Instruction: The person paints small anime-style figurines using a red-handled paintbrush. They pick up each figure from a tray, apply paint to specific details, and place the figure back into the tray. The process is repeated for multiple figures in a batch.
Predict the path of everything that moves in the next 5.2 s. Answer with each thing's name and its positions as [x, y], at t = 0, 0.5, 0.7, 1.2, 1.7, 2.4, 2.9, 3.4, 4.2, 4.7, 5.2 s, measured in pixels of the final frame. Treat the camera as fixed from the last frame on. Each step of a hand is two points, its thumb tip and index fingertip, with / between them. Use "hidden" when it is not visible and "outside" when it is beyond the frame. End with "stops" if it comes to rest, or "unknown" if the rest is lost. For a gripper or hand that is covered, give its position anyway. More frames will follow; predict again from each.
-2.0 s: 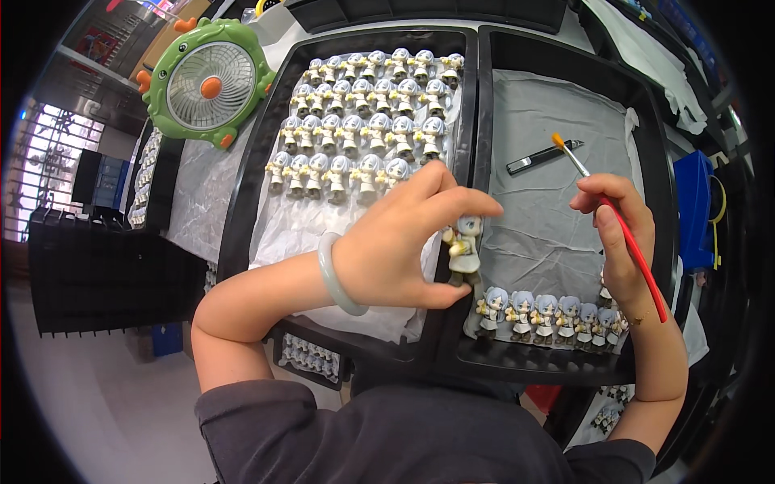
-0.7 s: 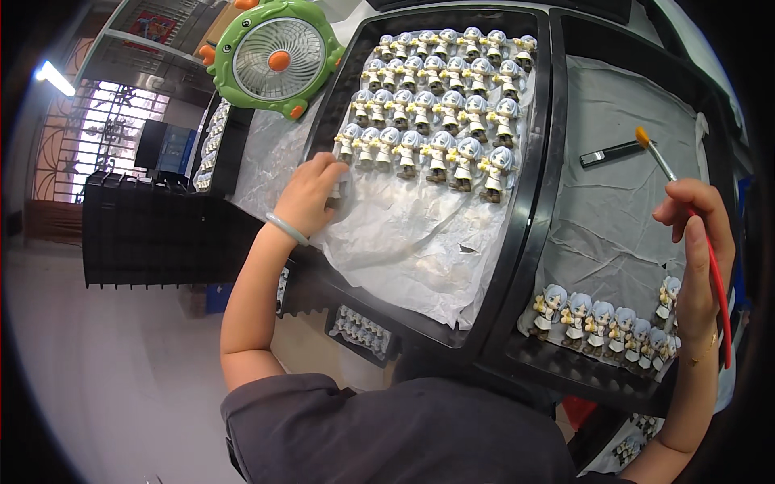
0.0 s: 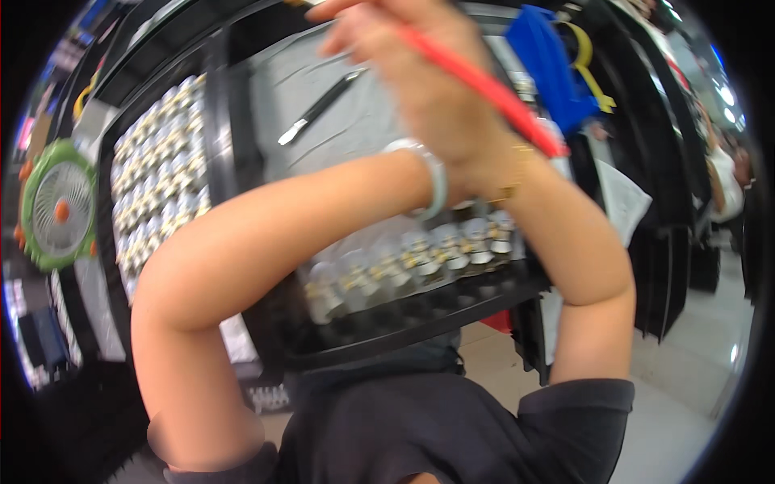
red-handled paintbrush: [442, 58] [368, 118] [379, 127] [381, 104] [383, 104] [401, 94] [431, 71] [489, 58] [378, 104] stops
blue-haired anime figurine: [297, 179] [241, 162] [197, 202] [200, 238] [217, 251] [110, 262] [132, 276] [149, 286] stops
blue-haired anime figurine: hidden [491, 182] [491, 182] [491, 182] [491, 182] [491, 182] [491, 182] [501, 190] [209, 246] [213, 253] [242, 247]
left hand: [454, 174]/[462, 155] [193, 176]/[231, 129] [200, 267]/[197, 168] [232, 290]/[203, 171] [239, 282]/[210, 201] [129, 289]/[102, 234] [160, 293]/[153, 236] [477, 171]/[488, 154] [235, 306]/[217, 191] [241, 313]/[216, 200] [253, 283]/[228, 201]
right hand: [363, 18]/[334, 16] [315, 87]/[316, 73] [313, 111]/[308, 100] [350, 98]/[333, 93] [356, 98]/[334, 92] [386, 92]/[356, 83] [406, 58]/[359, 50] [403, 5]/[370, 5] [354, 100]/[328, 94] [355, 110]/[336, 102] [364, 102]/[341, 97]

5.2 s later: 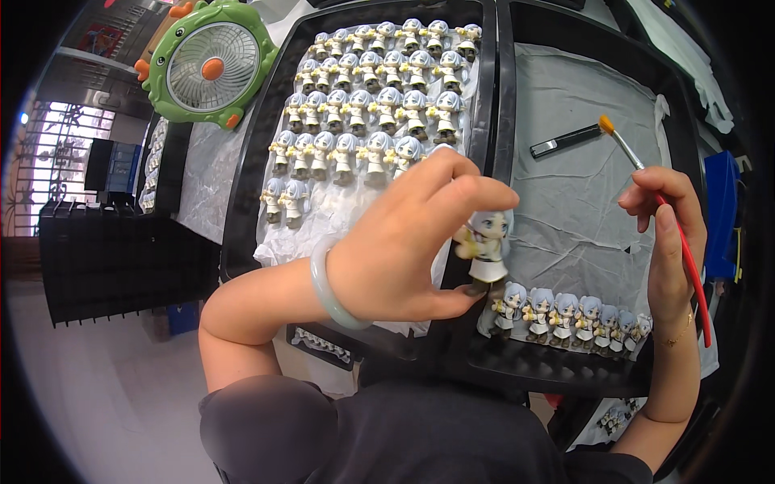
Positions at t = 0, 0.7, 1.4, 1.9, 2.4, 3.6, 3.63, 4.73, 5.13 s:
red-handled paintbrush: [668, 218] [667, 211] [694, 181] [707, 249] [686, 224] [673, 216] [673, 216] [697, 242] [687, 239]
blue-haired anime figurine: [487, 247] [380, 133] [313, 203] stops
blue-haired anime figurine: [510, 309] [510, 309] [510, 309] [531, 312] [482, 250] [473, 247] [465, 235] [335, 207] [335, 207]
blue-haired anime figurine: [539, 313] [539, 313] [539, 313] [539, 313] [539, 313] [539, 313] [539, 313] [543, 320] [517, 257]
left hand: [463, 279]/[510, 199] [380, 204]/[383, 77] [340, 235]/[376, 181] [514, 309]/[529, 290] [459, 315]/[518, 183] [457, 282]/[476, 198] [448, 269]/[467, 181] [522, 305]/[534, 286] [488, 260]/[525, 204]
right hand: [664, 209]/[637, 176] [661, 198]/[636, 169] [716, 198]/[680, 146] [690, 193]/[661, 155] [674, 198]/[643, 163] [664, 199]/[636, 168] [664, 198]/[636, 168] [681, 192]/[658, 164] [670, 208]/[641, 173]

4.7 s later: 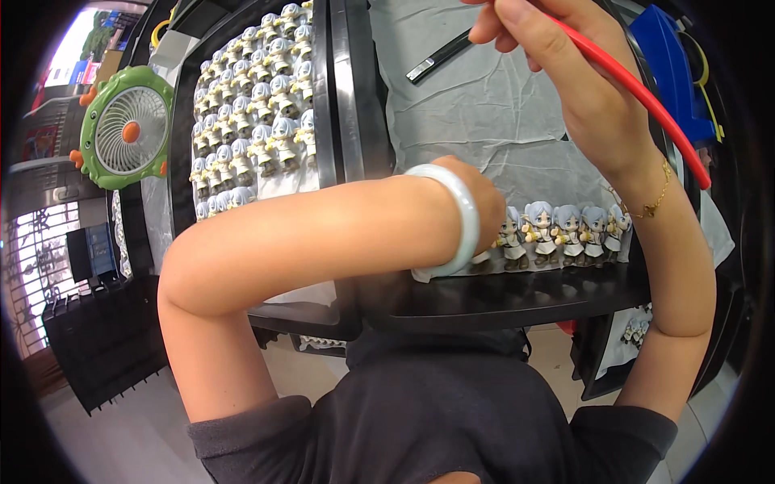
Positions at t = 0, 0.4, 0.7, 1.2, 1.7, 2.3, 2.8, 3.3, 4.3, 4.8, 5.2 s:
red-handled paintbrush: [599, 58] [577, 59] [556, 61] [546, 64] [545, 63] [548, 59] [608, 60] [590, 63] [539, 58] [512, 245] [542, 200]
blue-haired anime figurine: [483, 246] [321, 179] [316, 210] [321, 213] [330, 209] [240, 181] [252, 191] [263, 200] stops
blue-haired anime figurine: [511, 236] [511, 236] [511, 236] [511, 236] [511, 236] [511, 236] [511, 236] [506, 235] [335, 203] [334, 191] [346, 194]
left hand: [451, 236]/[464, 212] [284, 195]/[355, 126] [343, 276]/[322, 146] [340, 244]/[325, 161] [352, 254]/[330, 149] [265, 212]/[241, 147] [327, 232]/[344, 158] [483, 209]/[498, 191] [362, 259]/[331, 136] [366, 247]/[327, 126] [364, 246]/[334, 131]
right hand: outside [509, 27]/[461, 20] [503, 46]/[468, 36] [500, 51]/[472, 46] [507, 54]/[476, 45] [517, 50]/[476, 38] [497, 4]/outside [496, 6]/outside [507, 49]/[468, 42] [489, 300]/[449, 248] [518, 233]/[496, 220]

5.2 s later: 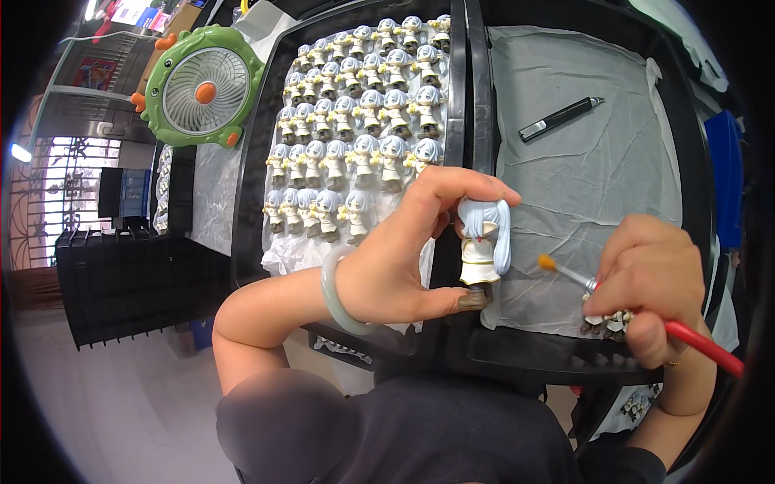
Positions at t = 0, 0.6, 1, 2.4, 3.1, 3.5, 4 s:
red-handled paintbrush: [642, 312] [644, 281] hidden [646, 277] [622, 249] [608, 258] [641, 316]
blue-haired anime figurine: [483, 252] [488, 258] [489, 261] [471, 246] [495, 248] [534, 255] [518, 240]
left hand: [474, 297]/[493, 192] [470, 295]/[489, 194] [473, 302]/[489, 199] [454, 283]/[470, 179] [469, 273]/[498, 180] [510, 284]/[539, 197] [505, 269]/[515, 186]
right hand: [636, 340]/[598, 309] [652, 295]/[603, 277] unknown

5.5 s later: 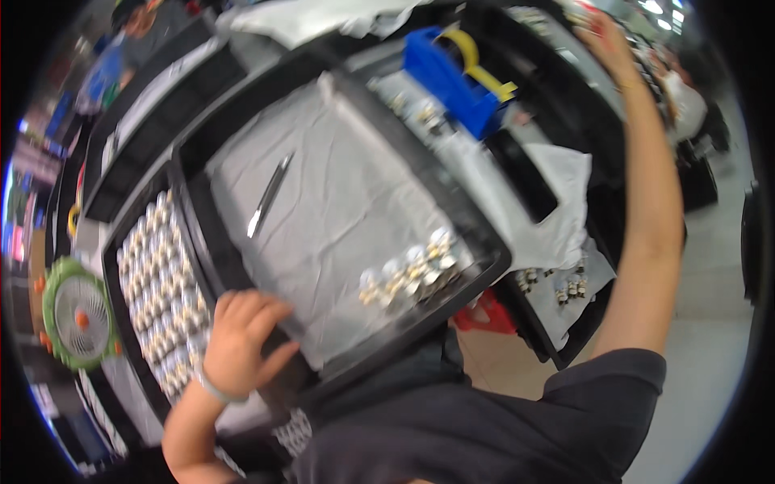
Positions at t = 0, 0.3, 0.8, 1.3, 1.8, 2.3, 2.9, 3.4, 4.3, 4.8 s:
red-handled paintbrush: [586, 22] [582, 18] [576, 11] [228, 288] [249, 252] [253, 256] [251, 237] [271, 207] [283, 223] [275, 217]
blue-haired anime figurine: [373, 290] [369, 293] [264, 297] [207, 347] [219, 337] [220, 342] [179, 349] hidden hidden hidden
blue-haired anime figurine: [397, 280] [397, 280] [397, 280] [397, 280] [397, 280] [397, 280] [397, 280] [397, 280] [382, 286] [384, 288]
left hand: [292, 347]/[288, 311] [357, 304]/[345, 275] [262, 290]/[273, 249] [251, 382]/[199, 307] [249, 359]/[209, 298] [251, 358]/[207, 309] [204, 362]/[176, 325] [252, 334]/[240, 287] [385, 270]/[387, 245] [375, 283]/[374, 261]
right hand: [577, 29]/[584, 26] [585, 64]/[581, 63] outside [214, 297]/[224, 275] [235, 260]/[240, 249] [237, 266]/[248, 256] [233, 242]/[245, 236] [244, 215]/[247, 206] [229, 230]/[229, 221] [224, 224]/[224, 217]

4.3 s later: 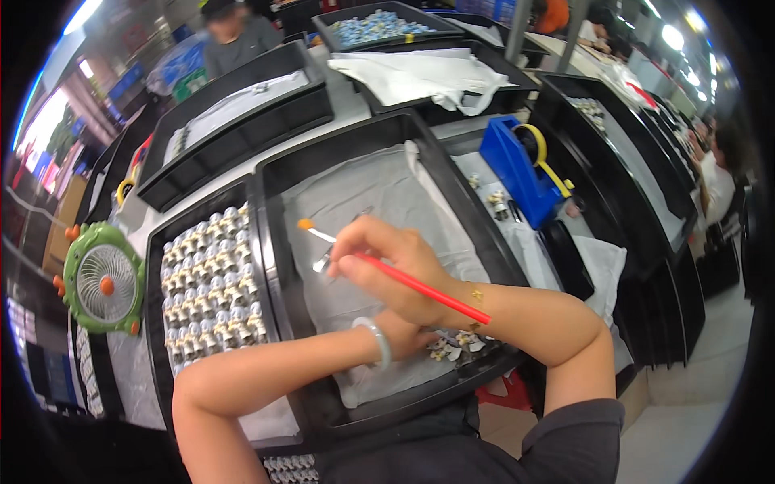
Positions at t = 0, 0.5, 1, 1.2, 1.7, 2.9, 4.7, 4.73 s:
red-handled paintbrush: [394, 273] [385, 266] [390, 264] [382, 261] [380, 262] [362, 326] [382, 286] [385, 284]
blue-haired anime figurine: [438, 346] [437, 348] [283, 318] [261, 345] [268, 359] [278, 362] hidden hidden
left hand: [442, 333]/[448, 312] [429, 343]/[431, 323] [275, 342]/[302, 284] [284, 388]/[269, 306] [293, 392]/[278, 326] [307, 387]/[278, 334] [464, 333]/[471, 321] [463, 334]/[471, 322]
right hand: [343, 265]/[341, 256] [337, 257]/[336, 251] [346, 256]/[337, 253] [351, 255]/[343, 252] [354, 257]/[348, 251] [351, 334]/[354, 333] [329, 273]/[334, 268] [333, 272]/[337, 267]

